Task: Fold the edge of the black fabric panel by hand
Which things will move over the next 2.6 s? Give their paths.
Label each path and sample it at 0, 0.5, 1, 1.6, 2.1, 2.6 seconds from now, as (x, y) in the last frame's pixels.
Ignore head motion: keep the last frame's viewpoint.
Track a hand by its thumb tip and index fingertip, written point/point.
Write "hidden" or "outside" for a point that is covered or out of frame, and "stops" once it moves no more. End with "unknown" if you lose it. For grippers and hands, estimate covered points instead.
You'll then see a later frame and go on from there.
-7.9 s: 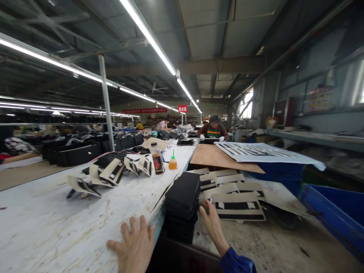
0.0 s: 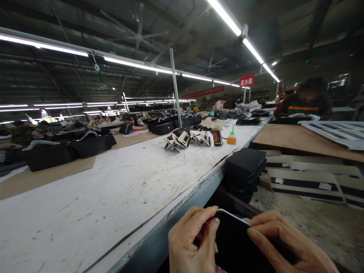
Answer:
black fabric panel: (242, 244) (246, 247) (247, 250) (261, 248) (254, 249) (250, 250)
left hand: (214, 218)/(222, 211) (219, 218)/(224, 223) (221, 217)/(226, 227) (235, 218)/(239, 224) unknown

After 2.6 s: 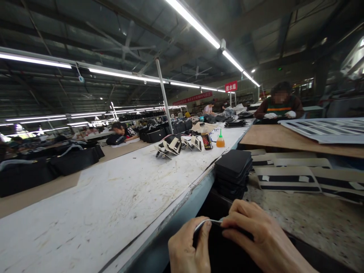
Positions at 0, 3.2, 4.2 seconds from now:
black fabric panel: (233, 250) (227, 249) (215, 237)
left hand: (206, 220)/(212, 223) (208, 229)/(219, 228) (193, 224)/(205, 227)
right hand: (224, 226)/(223, 231) (224, 225)/(226, 234) (214, 222)/(213, 228)

